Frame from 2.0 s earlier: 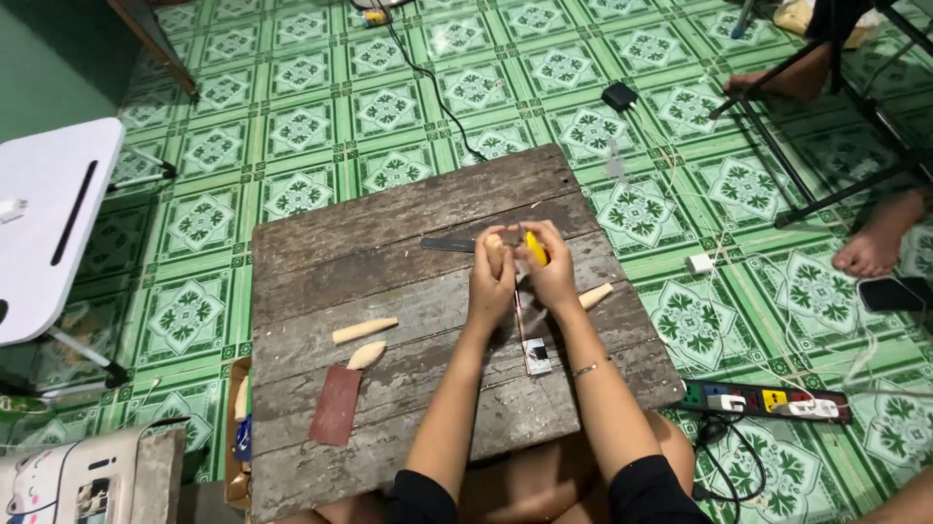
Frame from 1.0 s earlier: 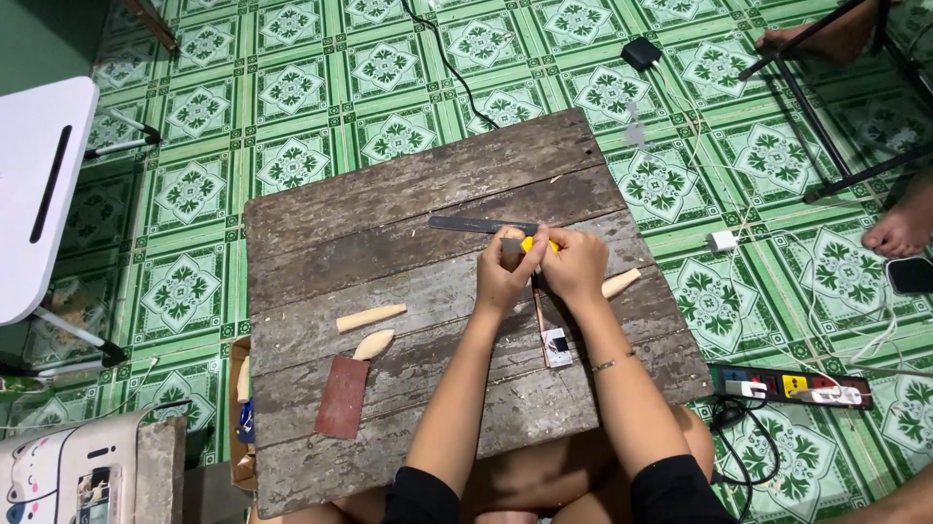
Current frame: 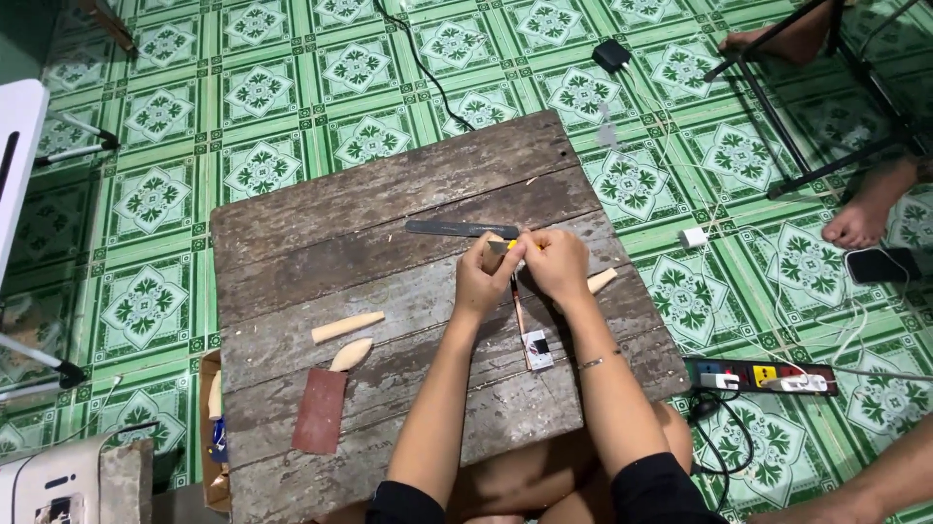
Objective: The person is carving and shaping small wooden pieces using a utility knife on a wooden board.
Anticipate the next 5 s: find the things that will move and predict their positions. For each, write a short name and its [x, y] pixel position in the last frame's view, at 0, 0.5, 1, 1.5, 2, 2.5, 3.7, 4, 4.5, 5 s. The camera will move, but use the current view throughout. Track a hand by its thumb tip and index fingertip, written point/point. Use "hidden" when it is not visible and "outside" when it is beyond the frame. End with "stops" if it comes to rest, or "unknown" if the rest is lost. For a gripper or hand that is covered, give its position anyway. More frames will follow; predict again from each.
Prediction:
yellow utility knife: [513, 245] [527, 232] [519, 235] [509, 245] [516, 255] [520, 253] [532, 248] stops
left hand: [524, 248]/[505, 266] [497, 236]/[492, 226] [491, 238]/[495, 233] [479, 238]/[505, 248] [506, 241]/[505, 245] [512, 243]/[505, 248] [511, 236]/[499, 250] stops

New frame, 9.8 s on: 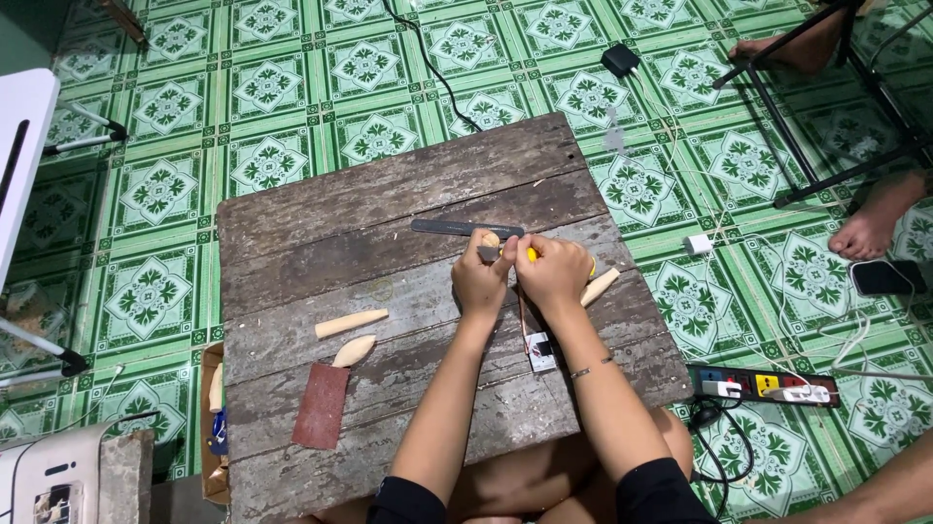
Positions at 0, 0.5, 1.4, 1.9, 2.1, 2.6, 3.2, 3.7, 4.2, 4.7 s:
yellow utility knife: [531, 253] [535, 250] [535, 249] [533, 253] [534, 253] [537, 252] [538, 251] [537, 232] [534, 247] [537, 250]
left hand: [519, 237]/[498, 247] [519, 237]/[494, 252] [519, 236]/[496, 253] [523, 238]/[503, 259] [522, 236]/[500, 260] [523, 234]/[505, 257] [526, 238]/[506, 256] [538, 248]/[511, 267] [527, 238]/[507, 252] [523, 236]/[503, 256]
right hand: [527, 240]/[531, 259] [532, 235]/[535, 256] [532, 235]/[536, 256] [528, 241]/[533, 258] [529, 238]/[535, 259] [534, 237]/[538, 258] [538, 237]/[541, 259] [555, 222]/[553, 243] [531, 236]/[530, 248] [534, 233]/[536, 254]

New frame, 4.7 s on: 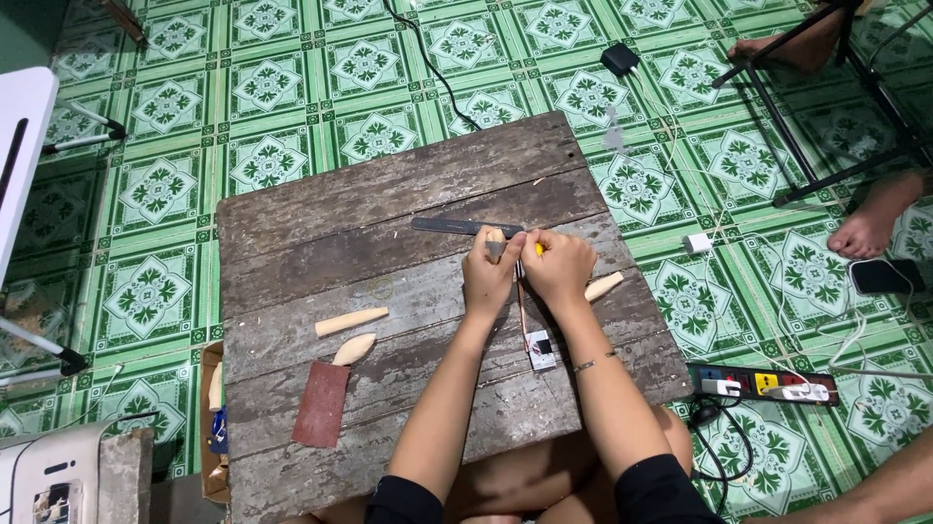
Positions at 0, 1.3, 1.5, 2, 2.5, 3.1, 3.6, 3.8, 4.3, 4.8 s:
yellow utility knife: [538, 249] [536, 246] [536, 246] [533, 247] [531, 246] [528, 245] [513, 217] [515, 209] [544, 197] [569, 207]
small whittled wooden piece: [494, 239] [492, 240] [491, 242] [488, 243] [487, 245] [487, 239] [498, 240] [490, 231] [516, 201] [543, 205]
left hand: [524, 234]/[504, 255] [526, 237]/[503, 252] [524, 237]/[504, 256] [516, 233]/[497, 259] [517, 234]/[496, 255] [508, 230]/[509, 243] [524, 229]/[513, 247] [511, 212]/[500, 245] [533, 187]/[523, 212] [565, 193]/[553, 217]
right hand: [535, 232]/[537, 253] [530, 235]/[534, 253] [530, 235]/[536, 253] [529, 234]/[535, 257] [525, 231]/[529, 255] [519, 229]/[528, 249] [535, 220]/[528, 205] [517, 229]/[516, 209] [641, 455]/[640, 442] [649, 318]/[645, 304]

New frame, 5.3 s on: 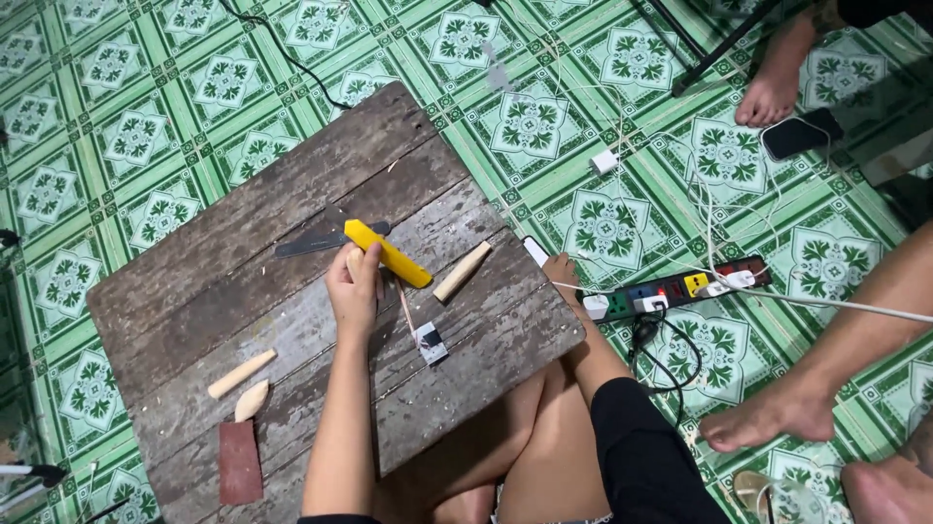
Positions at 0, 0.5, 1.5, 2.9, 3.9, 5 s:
smartphone with lit screen: [536, 253] [559, 231] [559, 249] [556, 252] [556, 247] [558, 255]
right hand: [568, 254]/[551, 268] [537, 257]/[577, 242] [569, 257]/[576, 255] [545, 270]/[560, 244] [545, 255]/[554, 235] [554, 290]/[559, 284]

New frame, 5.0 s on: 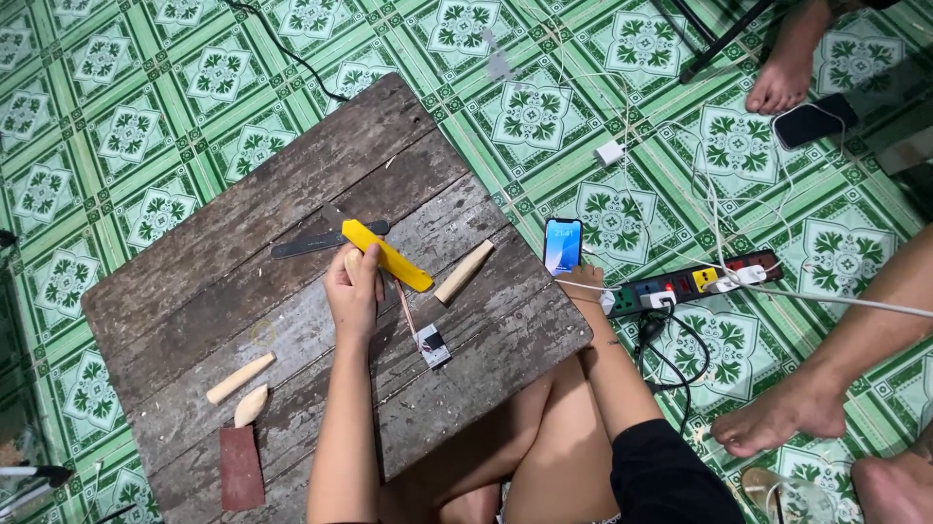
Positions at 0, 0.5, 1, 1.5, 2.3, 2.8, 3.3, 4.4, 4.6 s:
yellow utility knife: [386, 255] [388, 254] [387, 254] [392, 249] [385, 234] [394, 233] [319, 264] [334, 264] [338, 261]
small whittled wooden piece: [353, 263] [355, 265] [355, 263] [362, 259] [368, 248] [374, 244] [300, 280] [312, 279] [314, 273]
thin brown pencil: [407, 311] [407, 311] [407, 311] [407, 311] [407, 311] [407, 311] [400, 323] [444, 172] [437, 174]
left hand: [373, 246]/[378, 242] [376, 246]/[381, 242] [376, 246]/[380, 241] [388, 241]/[384, 235] [379, 231]/[366, 231] [393, 229]/[389, 227] [300, 253]/[326, 279] [312, 254]/[334, 269] [317, 251]/[338, 268]
right hand: [559, 281]/[563, 275] [562, 279]/[567, 269] [552, 261]/[585, 245] [559, 281]/[576, 278] [342, 471]/[344, 445] [442, 227]/[421, 209] [428, 253]/[425, 260] [402, 162]/[422, 165] [400, 179]/[418, 178]

